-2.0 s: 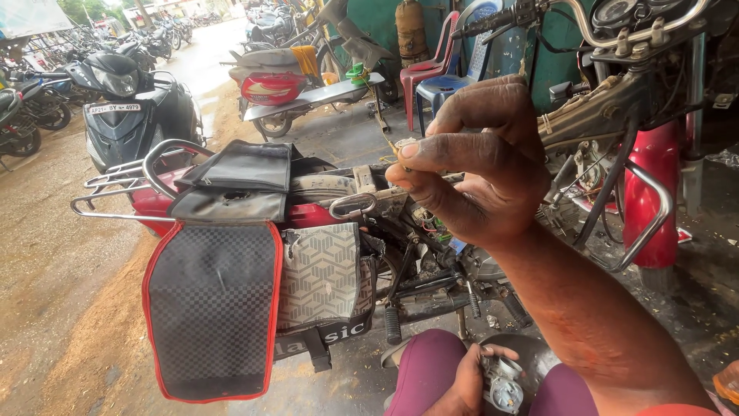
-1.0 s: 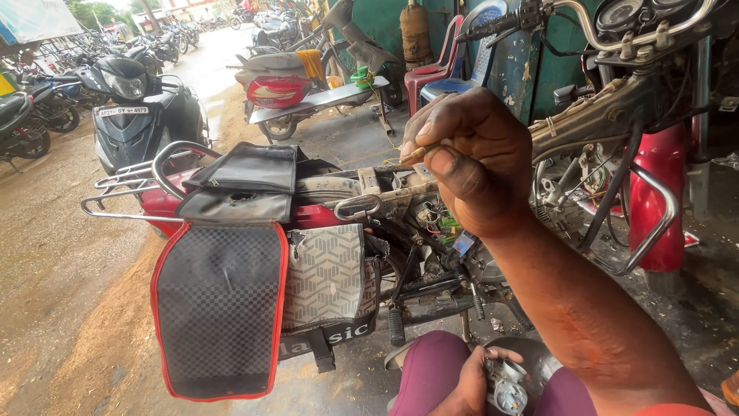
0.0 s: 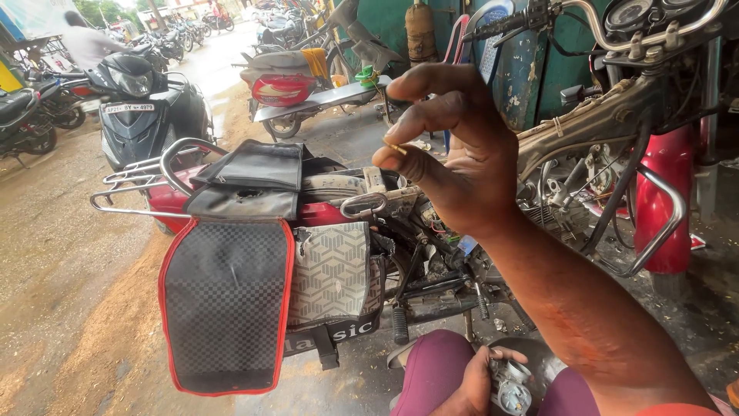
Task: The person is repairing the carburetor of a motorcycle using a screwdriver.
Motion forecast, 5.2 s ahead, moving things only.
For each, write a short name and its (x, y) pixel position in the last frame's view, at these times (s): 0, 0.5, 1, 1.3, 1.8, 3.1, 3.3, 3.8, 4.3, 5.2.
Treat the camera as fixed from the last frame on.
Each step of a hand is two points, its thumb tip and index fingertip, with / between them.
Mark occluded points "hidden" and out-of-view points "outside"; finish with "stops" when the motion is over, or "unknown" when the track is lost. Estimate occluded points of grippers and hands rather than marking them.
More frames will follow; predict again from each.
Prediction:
small brass carburetor jet: (396, 148) (393, 146) (390, 144) (390, 146) hidden (521, 359) (525, 364) (515, 360) stops
grey metal carburetor body: (510, 386) (510, 387) (507, 384) (509, 385) (489, 357) (493, 343) (496, 345) stops
left hand: (496, 352)/(521, 359) (492, 350)/(520, 359) (493, 351)/(519, 356) (496, 353)/(523, 359) (461, 328)/(492, 324) (461, 332)/(481, 312) (462, 334)/(483, 314) stops
right hand: (379, 160)/(403, 144) (371, 160)/(401, 142) (368, 158)/(398, 134) (368, 160)/(397, 137) (494, 312)/(497, 295) (527, 371)/(540, 341) (526, 374)/(539, 350) (519, 369)/(529, 351) (518, 367)/(527, 348) (524, 368)/(536, 355)

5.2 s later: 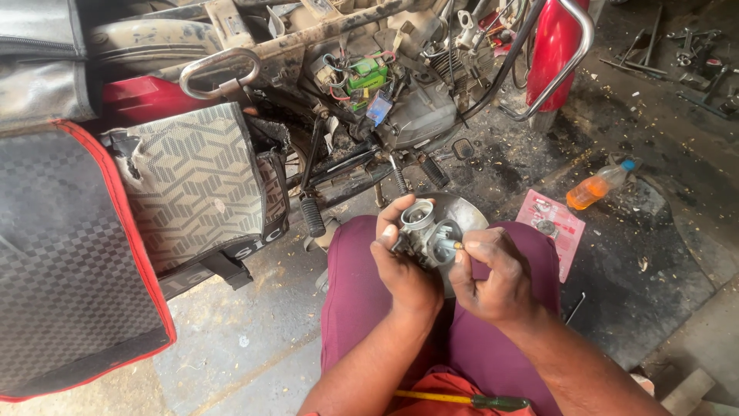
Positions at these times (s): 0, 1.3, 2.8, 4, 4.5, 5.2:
small brass carburetor jet: (457, 245) hidden (490, 307) (487, 307) (485, 305) (489, 300)
grey metal carburetor body: (427, 235) (473, 290) (478, 293) (476, 292) stops
yellow screwdriver with green handle: (460, 400) (604, 388) (604, 377) (596, 353) (613, 360) (592, 330)
left hand: (386, 231)/(410, 199) (476, 253)/(479, 266) (462, 253)/(482, 270) (461, 254)/(481, 274) (450, 256)/(477, 271) (454, 260)/(479, 272)
right hand: (459, 250)/(478, 240) outside/(652, 413) outside/(672, 398) (683, 402)/(646, 373) outside/(682, 373) (658, 374)/(650, 337)

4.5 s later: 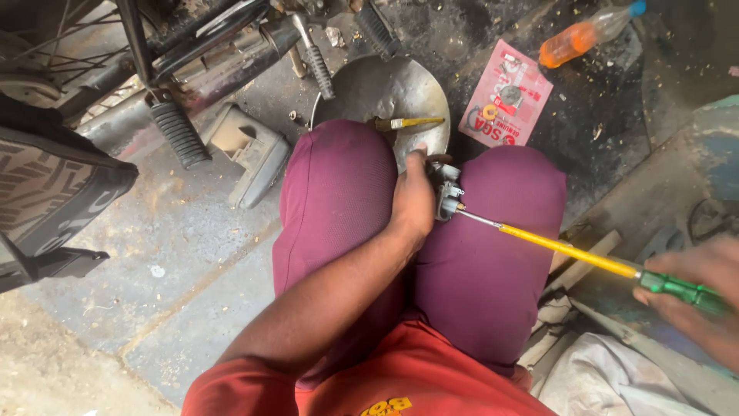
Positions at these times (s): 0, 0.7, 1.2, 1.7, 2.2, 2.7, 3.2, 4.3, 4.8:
yellow screwdriver with green handle: (589, 258) (586, 239) (589, 243) (586, 244) (584, 262) (584, 262) (585, 259) (587, 265) (585, 267)
right hand: (661, 305)/(657, 268) (640, 278)/(648, 244) (656, 281)/(652, 254) (643, 281)/(643, 247) (658, 299)/(650, 272) (652, 306)/(645, 276) (661, 305)/(654, 269) (668, 310)/(663, 275) (672, 324)/(657, 294)

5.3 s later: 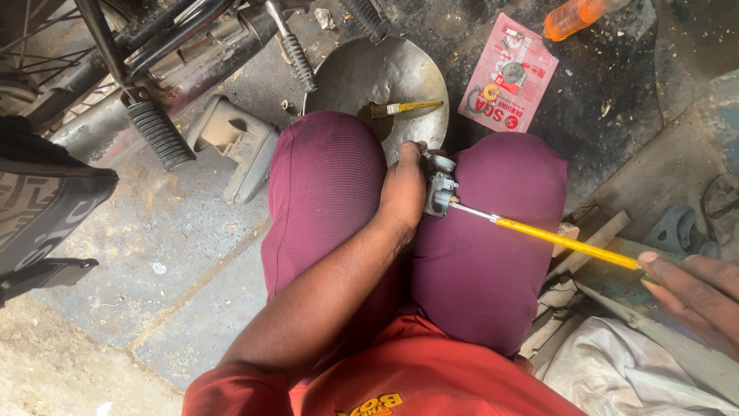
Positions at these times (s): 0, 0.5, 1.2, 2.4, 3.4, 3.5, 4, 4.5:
small brass carburetor jet: (454, 200) (448, 192) (443, 195) (439, 199) (436, 197) (438, 197) (444, 194) (446, 194)
grey metal carburetor body: (439, 184) (434, 178) (430, 179) (423, 182) (421, 178) (422, 179) (427, 177) (430, 179)
yellow screwdriver with green handle: (580, 246) (575, 228) (568, 225) (561, 219) (563, 219) (565, 220) (583, 236) (577, 240)
left hand: (409, 143)/(447, 159) (402, 140)/(434, 153) (400, 145)/(433, 164) (424, 153)/(427, 172) (425, 153)/(421, 171) (424, 153)/(421, 169) (430, 150)/(434, 162) (433, 148)/(438, 157)
right hand: (664, 293)/(653, 262) (660, 267)/(630, 236) (622, 256)/(609, 229) (650, 234)/(593, 230) (605, 247)/(584, 222) (606, 245)/(586, 219) (646, 269)/(629, 244) (638, 279)/(619, 250)

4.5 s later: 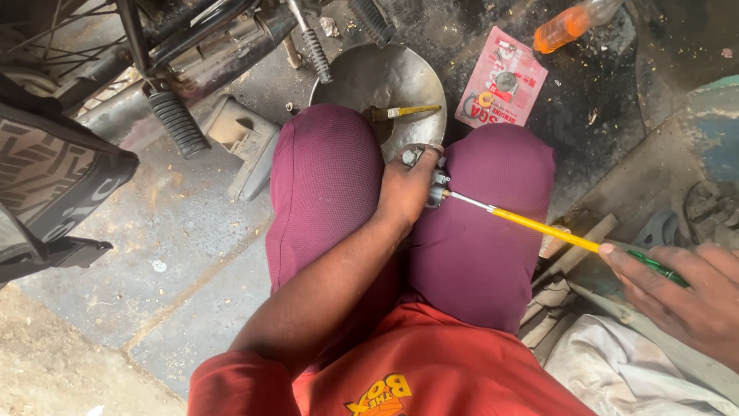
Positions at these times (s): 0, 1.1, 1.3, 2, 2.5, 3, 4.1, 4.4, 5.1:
small brass carburetor jet: (446, 192) (441, 193) (442, 192) (355, 166) hidden hidden hidden hidden hidden
grey metal carburetor body: (431, 177) (427, 177) (427, 176) (320, 132) hidden hidden hidden hidden hidden
yellow screwdriver with green handle: (570, 238) (562, 236) (564, 230) (403, 387) hidden hidden hidden hidden hidden
left hand: (435, 147)/(439, 157) (433, 149)/(430, 164) (434, 150)/(432, 168) (113, 107)/outside unknown
right hand: (627, 276)/(610, 246) (640, 280)/(594, 252) (630, 275)/(586, 241) (424, 305)/(447, 242) unknown

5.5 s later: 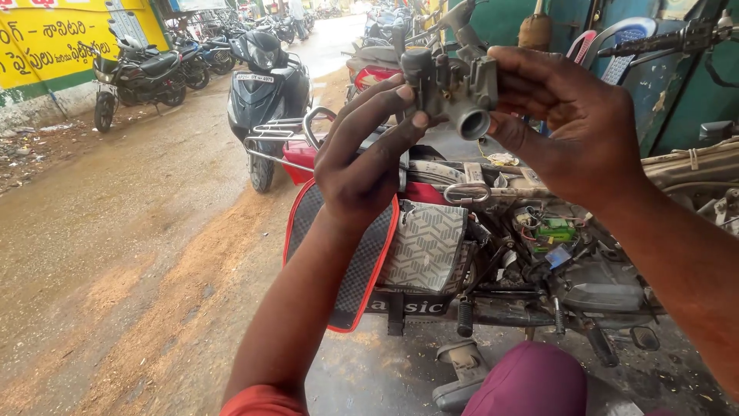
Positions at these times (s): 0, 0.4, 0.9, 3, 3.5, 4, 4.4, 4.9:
grey metal carburetor body: (453, 88) (448, 92) (442, 92) (583, 415) (588, 413) (594, 412) (598, 411) outside
left hand: (404, 131)/(426, 116) (401, 128)/(416, 120) (396, 127)/(411, 121) (552, 347)/(585, 379) unknown
right hand: (494, 128)/(502, 55) (486, 133)/(497, 56) (480, 134)/(492, 58) outside outside outside outside outside

